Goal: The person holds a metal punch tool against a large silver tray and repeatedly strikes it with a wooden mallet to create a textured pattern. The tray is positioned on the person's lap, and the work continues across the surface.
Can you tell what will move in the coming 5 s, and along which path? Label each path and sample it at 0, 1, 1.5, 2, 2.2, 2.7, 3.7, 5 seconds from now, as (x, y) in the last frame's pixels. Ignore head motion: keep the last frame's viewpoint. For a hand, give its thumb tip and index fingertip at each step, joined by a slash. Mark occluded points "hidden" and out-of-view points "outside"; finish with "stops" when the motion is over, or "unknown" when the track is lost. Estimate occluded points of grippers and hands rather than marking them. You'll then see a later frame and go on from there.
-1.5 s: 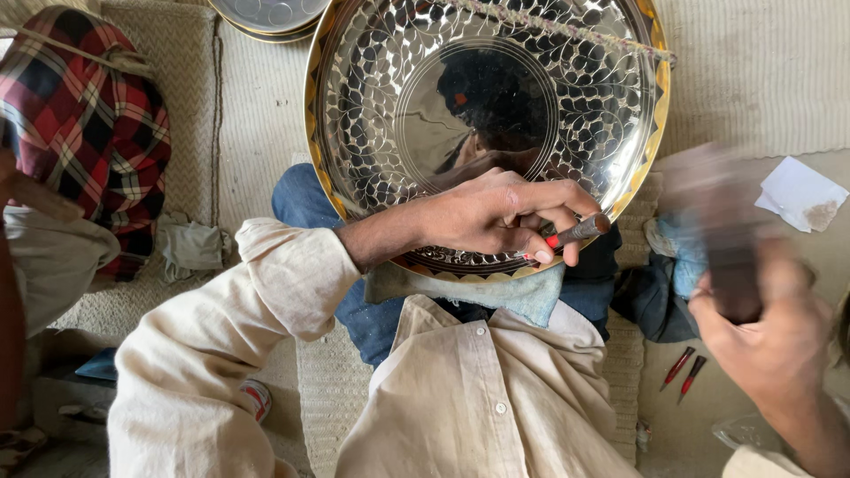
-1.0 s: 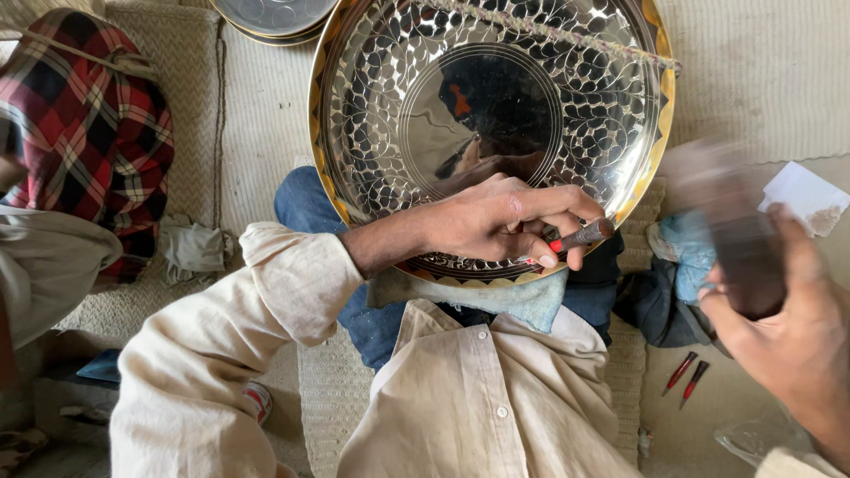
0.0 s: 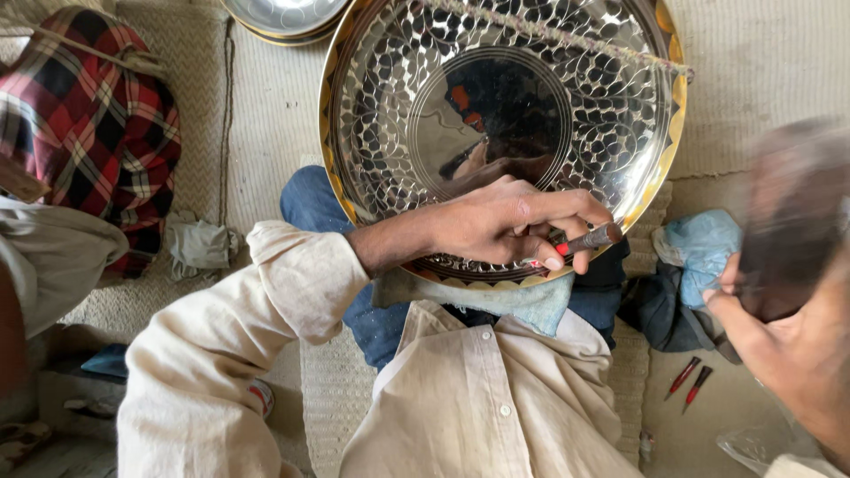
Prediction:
metal punch with red band: (587, 240) (574, 212) (575, 230) (579, 223) (578, 221) (578, 218) (574, 224) (577, 217)
dark wooden mallet stick: (792, 219) (743, 276) (796, 307) (797, 278) (692, 212) (737, 164) (668, 212) (660, 201)
left hand: (539, 240)/(610, 225) (556, 250)/(586, 189) (559, 258)/(601, 209) (557, 247)/(593, 198) (553, 240)/(594, 189) (563, 246)/(598, 192) (558, 246)/(603, 188) (561, 247)/(594, 197)
right hand: (709, 283)/(750, 252) (626, 273)/(706, 248) (760, 288)/(789, 283) (721, 271)/(739, 273) (704, 286)/(738, 219) (704, 266)/(756, 168) (712, 264)/(739, 204) (723, 266)/(738, 215)

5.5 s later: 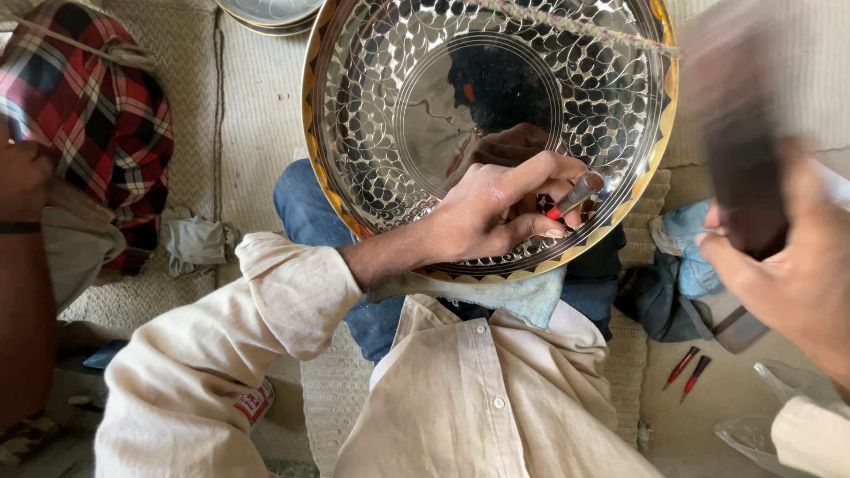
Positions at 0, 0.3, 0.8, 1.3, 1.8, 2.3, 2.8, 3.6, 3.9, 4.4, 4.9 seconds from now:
metal punch with red band: (571, 198) (570, 202) (574, 199) (573, 203) (569, 206) (567, 195) (564, 188) (561, 189) (560, 193) (564, 193) (556, 182)
dark wooden mallet stick: (740, 133) (685, 170) (684, 174) (739, 148) (670, 192) (813, 157) (778, 110) (754, 114) (682, 162) (683, 158) (723, 136)
left hand: (561, 234)/(584, 173) (558, 232)/(581, 171) (561, 233)/(588, 170) (558, 231)/(585, 168) (558, 231)/(587, 177) (533, 214)/(574, 170) (551, 219)/(565, 160) (542, 216)/(569, 162) (548, 216)/(572, 163) (548, 217)/(570, 161) (545, 214)/(554, 156)
right hand: (705, 235)/(749, 144) (715, 237)/(741, 139) (709, 243)/(745, 165) (716, 243)/(746, 164) (713, 247)/(722, 163) (729, 233)/(751, 214) (706, 228)/(734, 135) (707, 213)/(735, 140) (718, 216)/(729, 139) (727, 219)/(744, 147) (738, 206)/(790, 127)

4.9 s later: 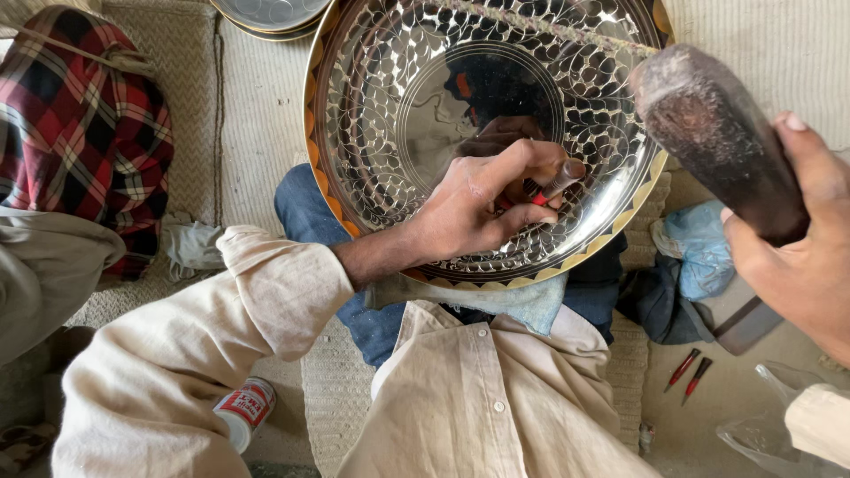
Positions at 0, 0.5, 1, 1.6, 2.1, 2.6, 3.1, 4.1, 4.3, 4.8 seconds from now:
metal punch with red band: (556, 185) (555, 185) (548, 189) (555, 186) (559, 183) (561, 186) (544, 162) (563, 180) (558, 186) (568, 181)
dark wooden mallet stick: (724, 139) (648, 156) (629, 161) (643, 154) (763, 113) (685, 147) (712, 168) (792, 222) (641, 172) (775, 125)
left hand: (545, 216)/(555, 159) (552, 213)/(564, 159) (547, 211)/(558, 155) (549, 211)/(560, 154) (549, 209)/(563, 156) (552, 212)/(566, 153) (546, 193)/(554, 134) (550, 210)/(571, 152) stops
right hand: (739, 209)/(791, 131) (724, 223)/(719, 151) (704, 211)/(689, 130) (708, 212)/(701, 126) (703, 216)/(740, 107) (719, 214)/(727, 124) (657, 234)/(719, 182) (702, 228)/(727, 225) (703, 228)/(746, 177) (709, 221)/(743, 160)

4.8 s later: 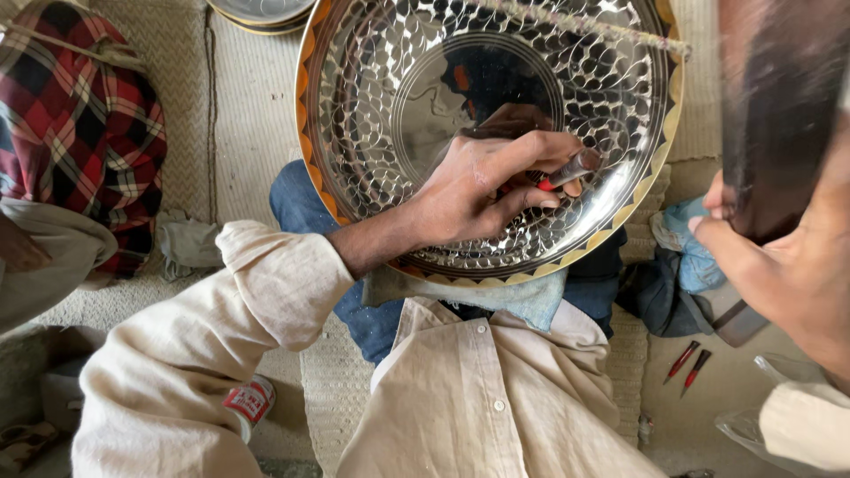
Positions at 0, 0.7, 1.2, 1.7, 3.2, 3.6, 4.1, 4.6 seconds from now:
metal punch with red band: (568, 173) (562, 175) (568, 176) (497, 152) (478, 194) stops
dark wooden mallet stick: (780, 113) (654, 154) (767, 117) (752, 195) (586, 156) (590, 144) (584, 152) (593, 121)
left hand: (553, 201)/(571, 143) (551, 201)/(574, 145) (548, 199)/(579, 141) (500, 188)/(497, 136) (493, 219)/(475, 167) (493, 220)/(477, 166) stops
right hand: (713, 212)/(747, 149) (709, 215)/(759, 135) (702, 224)/(732, 137) (646, 242)/(743, 197) (688, 195)/(613, 132) (686, 199)/(613, 102) (688, 192)/(605, 119) (682, 192)/(621, 84)

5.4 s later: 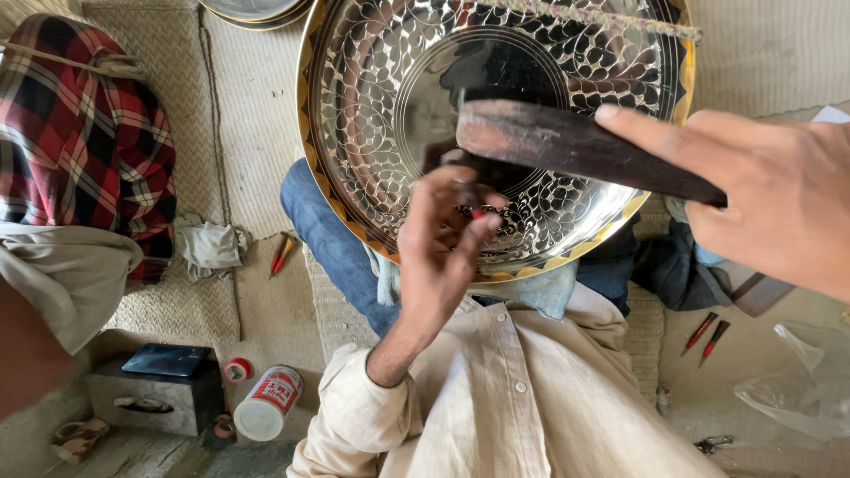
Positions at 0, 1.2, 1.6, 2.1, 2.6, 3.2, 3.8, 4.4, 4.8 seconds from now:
dark wooden mallet stick: (591, 147) (607, 116) (602, 112) (590, 149) (589, 151) (663, 69) (599, 140) (589, 160) (587, 158)
right hand: (711, 187)/(626, 116) (690, 180)/(640, 82) (687, 182)/(646, 83) (695, 188)/(628, 107) (699, 194)/(621, 117) (683, 171)/(656, 73) (713, 161)/(620, 102) (705, 185)/(607, 115) (693, 182)/(605, 119)

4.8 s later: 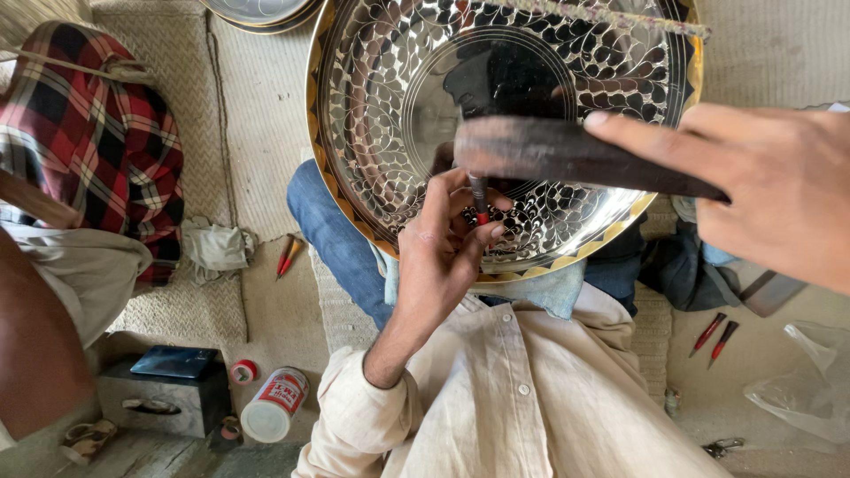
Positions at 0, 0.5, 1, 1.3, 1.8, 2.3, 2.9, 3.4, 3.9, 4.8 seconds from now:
metal punch with red band: (479, 199) (479, 196) (480, 198) (480, 198) (477, 199) (395, 215) (474, 174) (497, 182) (496, 176) (499, 172)
dark wooden mallet stick: (591, 155) (597, 109) (589, 150) (590, 120) (595, 102) (770, 232) (776, 110) (602, 146) (595, 134) (593, 118)
left hand: (498, 223)/(473, 169) (495, 224)/(474, 172) (491, 225)/(473, 173) (494, 223)/(476, 174) (493, 225)/(471, 176) (433, 221)/(384, 199) (498, 188)/(470, 155) (507, 195)/(504, 171) (509, 192)/(503, 164) (511, 194)/(506, 158)
right hand: (698, 179)/(609, 117) (690, 176)/(618, 67) (698, 176)/(611, 113) (699, 179)/(621, 89) (692, 152)/(622, 62) (684, 216)/(818, 176) (675, 213)/(753, 155) (694, 183)/(671, 124) (711, 175)/(668, 114) (702, 160)/(622, 96)

